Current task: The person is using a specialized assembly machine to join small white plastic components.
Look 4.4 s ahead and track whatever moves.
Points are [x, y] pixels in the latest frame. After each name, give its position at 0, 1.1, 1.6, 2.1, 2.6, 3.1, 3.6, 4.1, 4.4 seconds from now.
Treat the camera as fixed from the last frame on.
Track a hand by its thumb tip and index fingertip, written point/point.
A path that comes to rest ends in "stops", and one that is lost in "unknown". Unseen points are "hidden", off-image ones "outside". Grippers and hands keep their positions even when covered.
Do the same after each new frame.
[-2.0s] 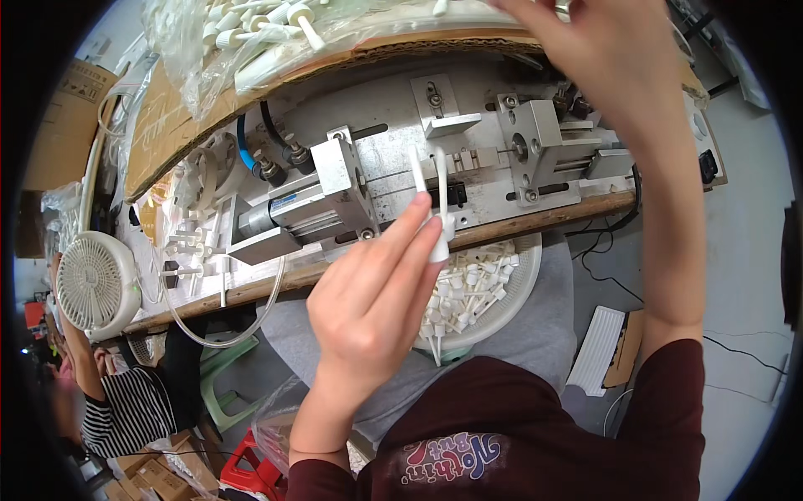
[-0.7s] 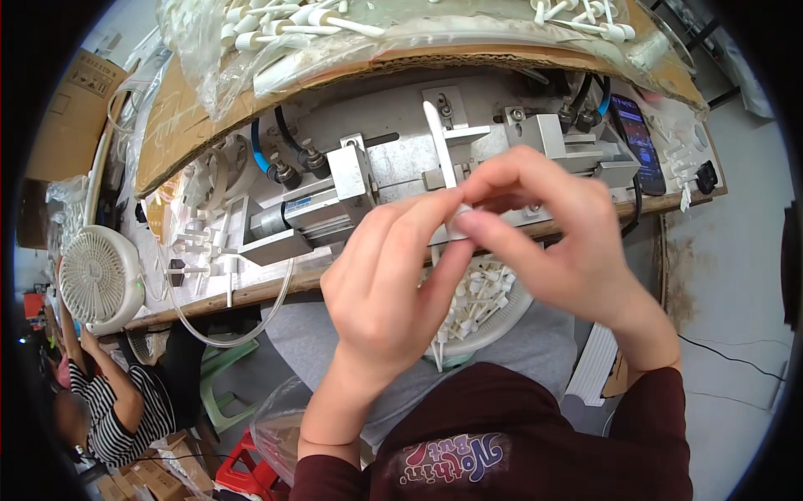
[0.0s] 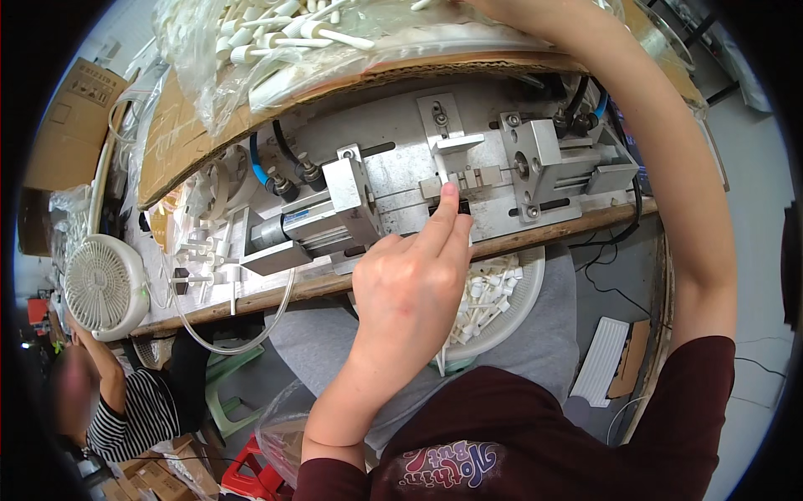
white plastic applicator cap: [447, 190] [440, 223] [446, 192] [446, 191] [450, 228] hidden hidden hidden hidden
white plastic applicator cap: hidden hidden hidden hidden [502, 154] [443, 189] [449, 209] hidden hidden
white plastic applicator cap: hidden hidden hidden hidden hidden hidden hidden [287, 15] [335, 80]
left hand: [460, 250]/[459, 224] [434, 265]/[441, 231] [454, 252]/[456, 224] [453, 249]/[453, 225] [332, 147]/[315, 100] [276, 35]/[277, 10] [293, 36]/[306, 8] [286, 10]/outside [329, 92]/[323, 89]
right hand: outside [583, 16]/[574, 2] [476, 13]/[470, 8] [534, 22]/[533, 14] [512, 222]/[492, 158] [472, 250]/[472, 241] [480, 247]/[485, 222] [669, 149]/[658, 145] [689, 114]/[684, 94]

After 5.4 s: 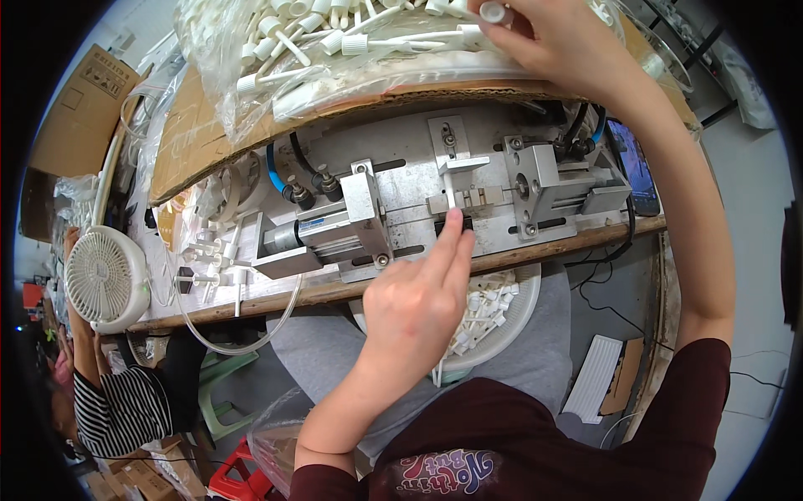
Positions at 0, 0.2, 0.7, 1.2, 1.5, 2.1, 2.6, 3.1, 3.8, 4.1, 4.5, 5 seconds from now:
white plastic applicator cap: [452, 207] [450, 204] [456, 223] hidden hidden hidden hidden hidden hidden hidden hidden hidden
white plastic applicator cap: hidden hidden [492, 233] [452, 208] [452, 207] hidden hidden hidden hidden hidden hidden hidden
white plastic applicator cap: [494, 13] [524, 18] [516, 227] [551, 180] [535, 208] [452, 207] [453, 210] hidden hidden hidden hidden hidden
white plastic applicator cap: [385, 45] [385, 45] [385, 45] [385, 45] [385, 45] [393, 43] [401, 65] [412, 101] [453, 241] [456, 257] [451, 225] [446, 212]
white plastic applicator cap: hidden hidden hidden hidden hidden hidden hidden hidden hidden hidden [472, 19] [500, 34]
left hand: [458, 267]/[463, 242] [451, 265]/[456, 238] [483, 288]/[488, 254] [456, 267]/[460, 240] [459, 267]/[463, 239] [392, 38]/[380, 15] [404, 8]/outside [371, 114]/[403, 80] [451, 299]/[453, 265] [457, 305]/[459, 278] [458, 270]/[459, 249] [452, 261]/[453, 237]
right hand: [491, 25]/[485, 8] [523, 17]/outside [494, 231]/[489, 221] [583, 206]/[545, 149] [533, 263]/[535, 217] [475, 264]/[469, 245] [477, 264]/[472, 238] [651, 175]/[650, 168] [545, 33]/outside [501, 40]/outside [485, 30]/[460, 9] [503, 57]/[493, 41]

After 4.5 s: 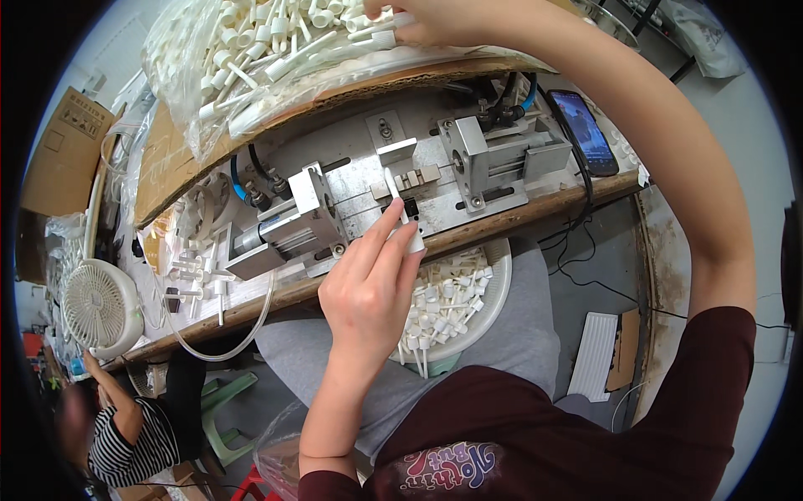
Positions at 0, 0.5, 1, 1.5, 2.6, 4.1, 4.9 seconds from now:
white plastic applicator cap: [401, 210] [396, 200] [393, 195] hidden hidden hidden hidden
white plastic applicator cap: [395, 21] [408, 29] [413, 99] [406, 203] hidden hidden hidden
white plastic applicator cap: hidden hidden hidden hidden [356, 193] [406, 226] [397, 204]
left hand: [412, 251]/[408, 230] [406, 243]/[402, 220] [407, 245]/[404, 221] [323, 65]/[312, 40] [363, 244]/[367, 200] [413, 273]/[411, 246] [415, 258]/[403, 228]
right hand: [407, 29]/[384, 15] [410, 48]/[407, 37] [429, 143]/[416, 98] [430, 248]/[423, 228] [619, 135]/[612, 129] [457, 23]/[449, 8] [588, 164]/[591, 144]

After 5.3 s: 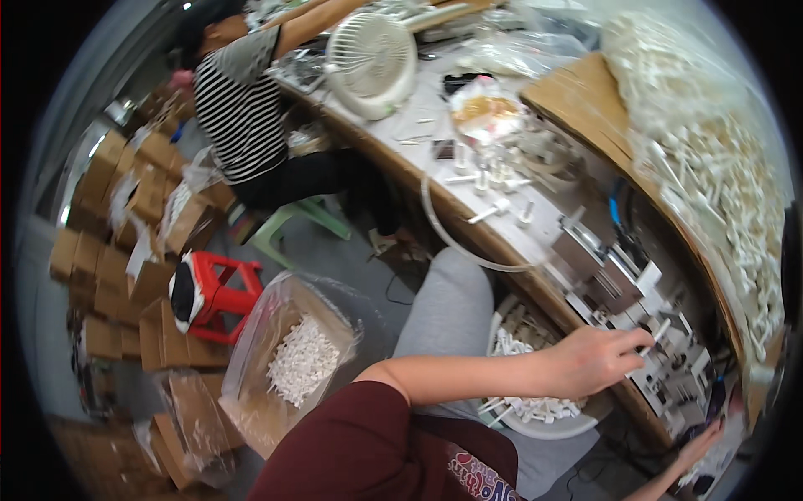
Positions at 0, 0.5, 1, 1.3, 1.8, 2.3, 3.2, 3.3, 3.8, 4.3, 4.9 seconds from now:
white plastic applicator cap: [652, 338] [632, 335] [611, 331] [617, 328] [645, 328] [644, 332] [658, 336] [663, 339] [640, 336] [645, 329] hidden
white plastic applicator cap: hidden hidden hidden hidden hidden hidden [685, 353] [660, 354] [632, 336] [636, 336] [618, 341]
left hand: [622, 373]/[633, 362] [607, 358]/[623, 348] [586, 351]/[612, 342] [591, 352]/[615, 342] [615, 356]/[633, 345] [614, 359]/[631, 350] [633, 368]/[655, 346] [634, 377]/[660, 345] [608, 361]/[632, 344] [613, 361]/[638, 346] [594, 363]/[618, 349]
right hand: [718, 425]/[721, 420] [717, 444]/[722, 432] [707, 447]/[707, 435] [709, 435]/[708, 424] [753, 327]/[759, 320] [730, 271]/[738, 279] [659, 375]/[684, 360] [634, 381]/[660, 363] [618, 375]/[633, 358] [621, 370]/[633, 355] [716, 437]/[713, 430]

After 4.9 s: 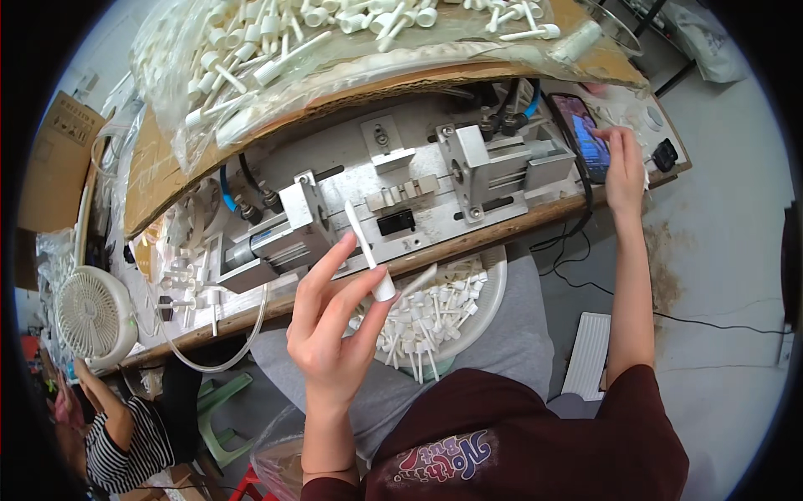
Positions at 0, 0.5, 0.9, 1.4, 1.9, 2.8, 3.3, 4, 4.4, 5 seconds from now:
white plastic applicator cap: [371, 258] [371, 266] [373, 265] [373, 251] [393, 199] [398, 190] hidden hidden hidden hidden
white plastic applicator cap: hidden hidden hidden hidden hidden outside [405, 243] [394, 203] [392, 206] hidden
white plastic applicator cap: hidden hidden hidden hidden hidden outside [419, 243] [489, 267] [496, 273] [396, 227]
white plastic applicator cap: hidden hidden hidden hidden hidden outside [428, 237] [490, 262] [494, 264] [479, 260]
left hand: [385, 294]/[373, 269] [382, 303]/[377, 279] [382, 298]/[377, 277] [383, 289]/[376, 263] [408, 254]/[406, 227] [413, 254]/[408, 238] [428, 298]/[393, 250] [413, 256]/[408, 229] [426, 274]/[420, 239] [415, 271]/[409, 243]
right hand: [617, 133]/[607, 131] [638, 165]/[621, 170] [634, 140]/[610, 146] [610, 112]/[603, 95] [410, 14]/[402, 2] [431, 0]/outside [439, 280]/[412, 252] [488, 263]/[487, 247] [490, 251]/[488, 251] [491, 249]/[478, 229]

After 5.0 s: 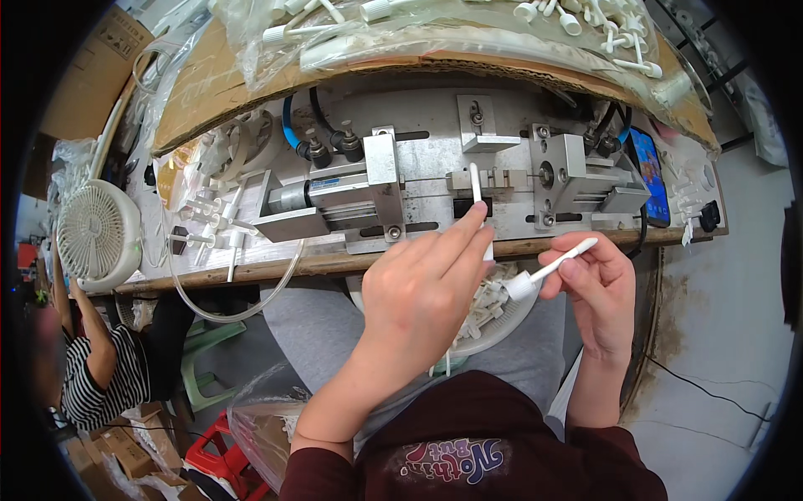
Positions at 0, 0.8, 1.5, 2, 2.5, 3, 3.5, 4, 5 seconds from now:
white plastic applicator cap: [546, 271] [548, 278] [475, 186] [474, 180] [474, 185] hidden hidden hidden hidden
bunch of white plastic applicator caps: hidden hidden hidden outside outside [582, 40] [539, 206] [534, 216] [595, 239]
white plastic applicator cap: hidden hidden hidden hidden hidden hidden [505, 263] [505, 291] [472, 186]
left hand: [480, 264]/[485, 234] [522, 339]/[544, 281] [478, 248]/[480, 223] [477, 248]/[479, 222] [478, 253]/[479, 228] [501, 292]/[472, 219] [475, 282]/[491, 250] [488, 328]/[504, 285] [475, 247]/[482, 219]
right hand: [562, 262]/[552, 239] [557, 243]/[549, 244] [534, 7]/outside [506, 22]/outside outside [570, 22]/[532, 20] [523, 192]/[490, 193] [518, 205]/[489, 210] [563, 237]/[574, 203]

